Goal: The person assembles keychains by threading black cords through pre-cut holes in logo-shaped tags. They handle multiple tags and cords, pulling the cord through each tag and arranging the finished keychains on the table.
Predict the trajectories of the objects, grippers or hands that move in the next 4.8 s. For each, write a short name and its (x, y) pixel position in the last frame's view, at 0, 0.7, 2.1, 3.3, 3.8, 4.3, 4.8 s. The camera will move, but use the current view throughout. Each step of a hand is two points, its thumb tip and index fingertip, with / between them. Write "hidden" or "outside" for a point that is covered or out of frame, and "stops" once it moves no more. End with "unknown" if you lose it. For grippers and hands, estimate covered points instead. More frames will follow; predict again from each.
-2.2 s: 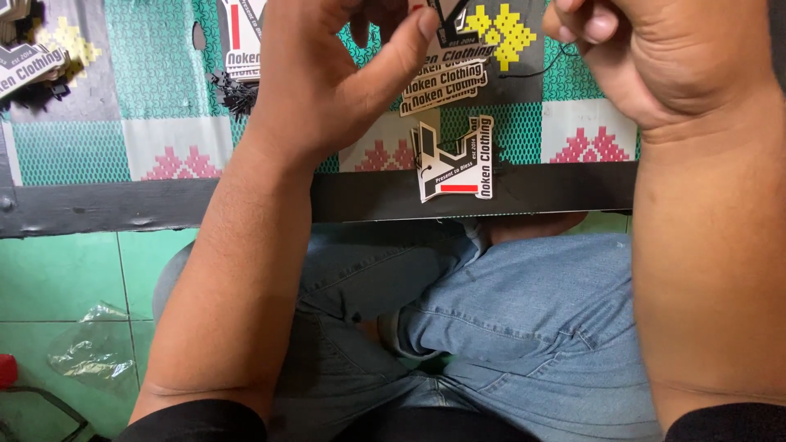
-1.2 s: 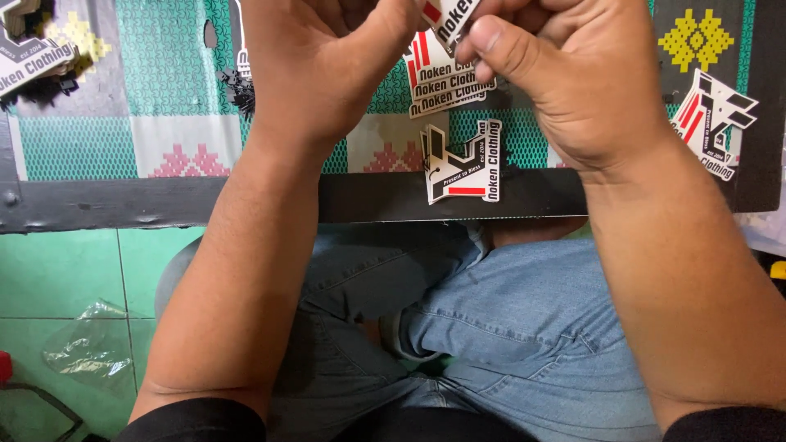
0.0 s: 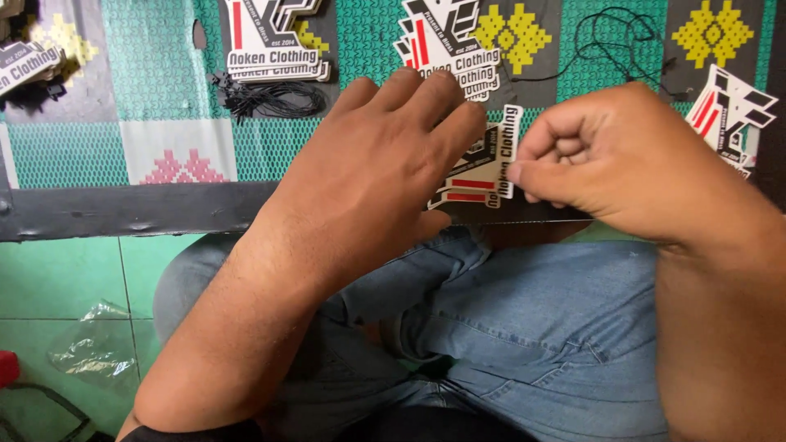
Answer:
Noken Clothing logo tag: (481, 153) (471, 169) stops
Noken Clothing logo tag: (448, 37) (448, 37) (460, 40) (487, 50) (487, 66) (497, 64) (477, 53)
thin black cord: (559, 68) (559, 68) (500, 39) (500, 44) (498, 54) (533, 24) (513, 31)
left hand: (431, 211)/(457, 139) (436, 203)/(443, 159) (435, 43)/(428, 28) (451, 70)/(486, 26) (454, 75)/(497, 26) (458, 58)/(482, 27) (433, 28)/(416, 27)
right hand: (511, 172)/(517, 183) (517, 154)/(534, 155) (510, 39)/(526, 38) (517, 35)/(533, 28) (509, 35)/(516, 20) (566, 8)/(527, 27) (534, 36)/(527, 64)

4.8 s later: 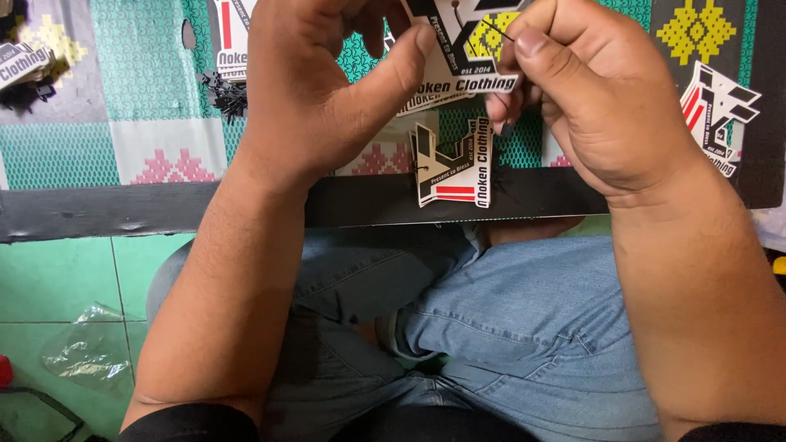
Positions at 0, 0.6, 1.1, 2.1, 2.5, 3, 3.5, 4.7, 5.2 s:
Noken Clothing logo tag: (459, 52) (457, 50) (464, 47) (481, 108) (468, 157) (462, 163) (456, 167) stops
Noken Clothing logo tag: hidden hidden hidden (427, 41) (427, 41) (427, 41) (427, 41) (432, 57) (434, 23)
thin black cord: (496, 31) (495, 26) (549, 29) (450, 139) (424, 167) hidden hidden (424, 174) (424, 174)
left hand: (417, 28)/(399, 27) (420, 19)/(395, 19) (423, 36)/(450, 28) (435, 115)/(457, 39) (434, 219)/(452, 96) (414, 193)/(426, 156) (419, 188)/(425, 154) (399, 95)/(411, 10) outside/(348, 18)
right hand: (517, 35)/(511, 62) (521, 38)/(516, 44) outside/(607, 13) (525, 102)/(539, 87) (503, 141)/(509, 147) (500, 151)/(497, 160) (530, 97)/(539, 100) (652, 19)/(653, 18) unknown

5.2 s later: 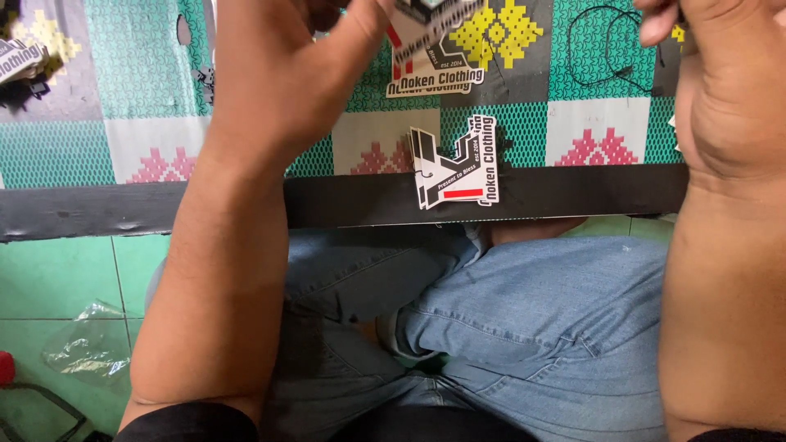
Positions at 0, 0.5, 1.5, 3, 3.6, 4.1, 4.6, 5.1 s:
Noken Clothing logo tag: (436, 17) (539, 91) (459, 24) (541, 81) (539, 78) (533, 68) (535, 70) (466, 61)
thin black cord: hidden hidden hidden (558, 34) (505, 58) (518, 82) (494, 44) (549, 18)
left hand: outside/(347, 12) (466, 28)/(530, 21) outside/(401, 6) (501, 106)/(532, 45) (500, 102)/(494, 45) (478, 77)/(485, 71) (497, 63)/(478, 84) (468, 45)/(435, 71)

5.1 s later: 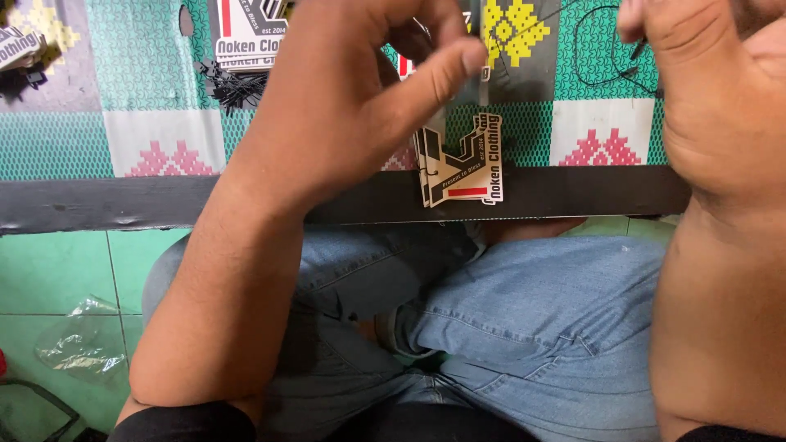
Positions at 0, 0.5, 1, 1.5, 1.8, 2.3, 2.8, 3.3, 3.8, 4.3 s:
Noken Clothing logo tag: (479, 55) (508, 75) (539, 97) (536, 148) (546, 151) (538, 76) (567, 77) (487, 125) (469, 160) (476, 159)
thin black cord: (559, 15) (577, 14) (601, 12) (583, 63) (577, 55) hidden hidden hidden hidden hidden
left hand: (480, 39)/(446, 66) (522, 59)/(521, 48) (545, 109)/(541, 24) (550, 125)/(540, 101) (543, 122)/(568, 97) outside/(480, 9) (518, 45)/(517, 53) (443, 131)/(464, 90) (461, 195)/(438, 103) (441, 184)/(442, 147)
right hand: outside/(626, 21) (512, 71)/(535, 35) (578, 41)/(582, 33) outside/(628, 37) (596, 7)/(588, 25) (531, 122)/(546, 73) (546, 101)/(554, 70) (516, 149)/(514, 57) (503, 188)/(493, 60) (502, 187)/(483, 109)

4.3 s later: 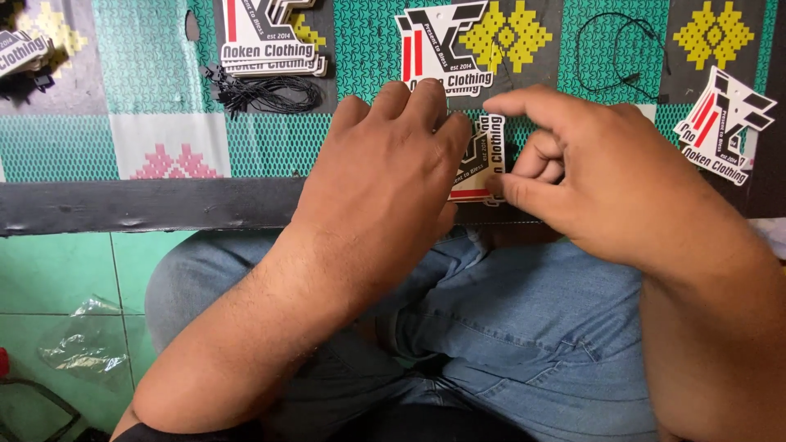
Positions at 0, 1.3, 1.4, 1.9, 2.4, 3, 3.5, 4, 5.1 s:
Noken Clothing logo tag: (476, 162) (470, 180) (471, 178) (464, 174) stops
Noken Clothing logo tag: (442, 47) (442, 47) (442, 47) (442, 47) (442, 47) (442, 47) (442, 47) (440, 37) (457, 12)
thin black cord: (620, 54) (620, 54) (620, 54) (620, 54) (592, 74) outside hidden hidden (483, 2)
left hand: (441, 186)/(443, 149) (426, 200)/(448, 151) (426, 199)/(445, 153) (460, 206)/(455, 123) (506, 135)/(532, 17) (464, 4)/outside (431, 73)/outside (427, 34)/(407, 6) (447, 15)/(435, 13)
right hand: (502, 190)/(483, 112) (480, 228)/(501, 151) (485, 227)/(501, 152) (597, 100)/(613, 70) (556, 88)/(565, 86) unknown

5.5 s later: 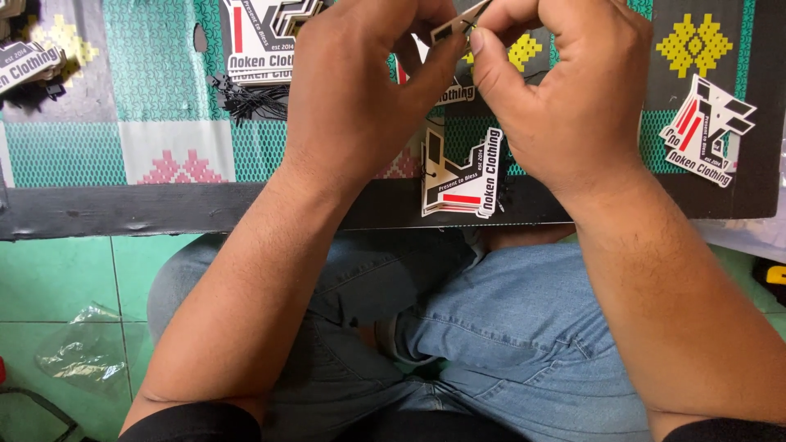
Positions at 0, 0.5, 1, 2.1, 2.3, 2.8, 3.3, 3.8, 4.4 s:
Noken Clothing logo tag: (458, 25) (471, 31) (468, 30) (461, 10) (461, 25) (486, 21) (491, 114) (476, 169) (474, 175)
thin black cord: (472, 27) (476, 31) (481, 35) (536, 11) (544, 9) hidden hidden hidden hidden
left hand: (451, 36)/(442, 35) (470, 40)/(478, 26) (446, 26)/(415, 33) (432, 11)/(426, 17) (448, 36)/(442, 31) (451, 5)/outside (484, 132)/(478, 6) (430, 190)/(441, 157) (431, 192)/(441, 169)
right hand: (486, 34)/(495, 32) (482, 26)/(489, 14) outside/(523, 5) (561, 2)/(566, 6) outside/(604, 10) (493, 73)/(500, 63) (514, 137)/(529, 150) (513, 178)/(511, 199) (511, 125)/(515, 113)

